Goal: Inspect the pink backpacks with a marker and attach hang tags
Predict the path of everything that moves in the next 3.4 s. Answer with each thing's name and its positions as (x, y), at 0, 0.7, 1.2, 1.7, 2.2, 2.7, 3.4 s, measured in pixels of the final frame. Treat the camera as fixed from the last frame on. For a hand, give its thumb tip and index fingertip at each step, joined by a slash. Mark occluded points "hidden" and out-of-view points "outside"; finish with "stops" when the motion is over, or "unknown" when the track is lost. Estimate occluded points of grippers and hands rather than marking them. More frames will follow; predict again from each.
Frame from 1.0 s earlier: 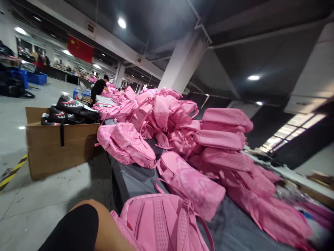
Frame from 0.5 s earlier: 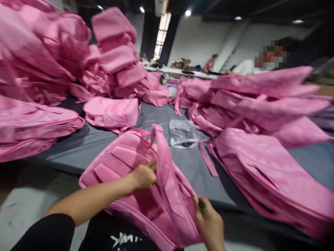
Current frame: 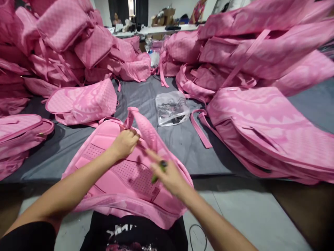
pink backpack: (128, 171) (133, 164) (125, 163) (121, 160) (122, 160) (122, 160) (128, 161)
green marker pen: (159, 172) (173, 164) (164, 141) (152, 143) (153, 142) (155, 142) (136, 155)
left hand: (139, 142)/(138, 141) (120, 145)/(113, 141) (134, 150)/(132, 150) (132, 149)/(131, 150) (132, 149)/(132, 149) (130, 150)/(132, 148) (120, 140)/(124, 132)
right hand: (150, 164)/(146, 157) (164, 167)/(162, 153) (152, 135)/(154, 143) (141, 141)/(142, 144) (141, 141)/(142, 144) (141, 140)/(143, 143) (128, 151)/(123, 141)

